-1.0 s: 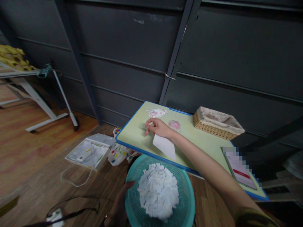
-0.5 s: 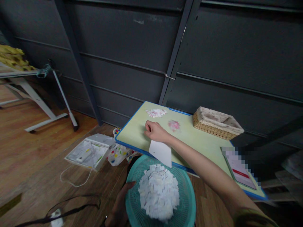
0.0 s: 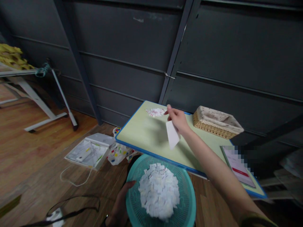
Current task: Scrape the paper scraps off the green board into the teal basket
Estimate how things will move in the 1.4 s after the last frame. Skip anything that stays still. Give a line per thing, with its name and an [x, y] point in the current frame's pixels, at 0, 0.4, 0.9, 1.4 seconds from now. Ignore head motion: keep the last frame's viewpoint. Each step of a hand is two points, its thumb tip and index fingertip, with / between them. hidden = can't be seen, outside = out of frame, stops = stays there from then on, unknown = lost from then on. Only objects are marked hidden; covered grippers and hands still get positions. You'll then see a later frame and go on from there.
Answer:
white plastic scraper card: [172, 134] [185, 141] [189, 136] [164, 133]
left hand: [134, 182]/[137, 180] [137, 182]/[137, 186] [135, 184]/[136, 186] [133, 184]/[137, 183]
right hand: [167, 107]/[163, 116] [197, 124]/[193, 133] [197, 133]/[197, 135] [168, 124]/[170, 129]

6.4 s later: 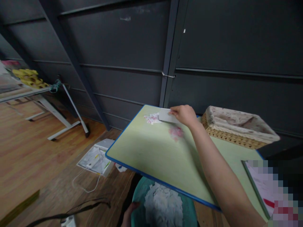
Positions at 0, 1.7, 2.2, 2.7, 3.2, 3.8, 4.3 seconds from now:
white plastic scraper card: [168, 116] [170, 119] [170, 119] [171, 121] [172, 124] [167, 122] [166, 124]
left hand: [137, 200]/[140, 208] [138, 198]/[142, 204] [138, 198]/[143, 202] unknown
right hand: [171, 112]/[170, 112] [172, 114]/[170, 113] [172, 114]/[170, 114] [173, 115]/[171, 114] [173, 116]/[171, 117] [168, 115]/[168, 116] [167, 116]/[167, 118]

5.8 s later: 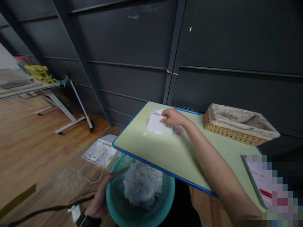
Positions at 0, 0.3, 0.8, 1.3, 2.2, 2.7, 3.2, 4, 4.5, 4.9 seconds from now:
white plastic scraper card: [159, 125] [152, 131] [148, 135] [148, 137] [143, 146] [156, 123] [156, 132] [173, 110] [165, 120] [169, 115]
left hand: [120, 175]/[120, 177] [118, 174]/[120, 175] [118, 173]/[120, 176] [115, 172]/[117, 171] [117, 171]/[119, 173] stops
right hand: [162, 121]/[163, 121] [154, 127]/[155, 126] [151, 130]/[152, 129] [150, 132]/[151, 131] [144, 142]/[146, 140] [158, 118]/[158, 118] [156, 127]/[157, 127] [175, 105]/[174, 103] [166, 114]/[163, 113] [171, 110]/[168, 109]

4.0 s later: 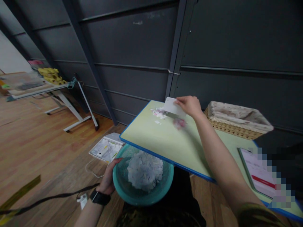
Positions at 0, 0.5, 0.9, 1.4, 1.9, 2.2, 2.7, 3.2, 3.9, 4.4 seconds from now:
white plastic scraper card: [174, 107] [167, 116] [171, 111] [171, 112] [168, 113] [168, 115] [167, 117] [166, 121] [170, 120] [168, 124]
right hand: [176, 102]/[175, 101] [167, 111]/[164, 110] [172, 106]/[170, 106] [172, 108]/[170, 107] [170, 108]/[168, 108] [168, 110]/[166, 110] [167, 112]/[165, 111] [169, 117]/[168, 114] [173, 116]/[171, 114] [171, 121]/[169, 119]

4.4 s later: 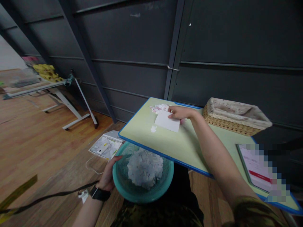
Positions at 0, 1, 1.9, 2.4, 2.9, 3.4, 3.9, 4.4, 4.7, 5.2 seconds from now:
white plastic scraper card: [167, 121] [166, 129] [165, 122] [164, 125] [164, 127] [162, 131] [169, 119] [164, 125] [161, 133] [157, 120]
right hand: [170, 118]/[168, 116] [166, 125]/[166, 123] [166, 118]/[165, 116] [165, 120]/[163, 118] [165, 123]/[164, 121] [162, 128]/[162, 126] [171, 117]/[169, 113] [166, 123]/[166, 120] [164, 132]/[164, 128] [159, 115]/[157, 114]

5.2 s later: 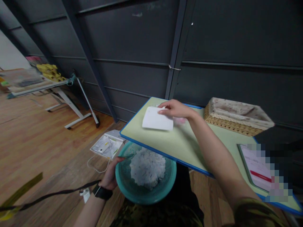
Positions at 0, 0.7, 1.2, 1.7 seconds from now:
white plastic scraper card: [158, 119] [171, 106] [174, 109] [174, 111]
right hand: [160, 114]/[158, 114] [174, 103]/[173, 104] stops

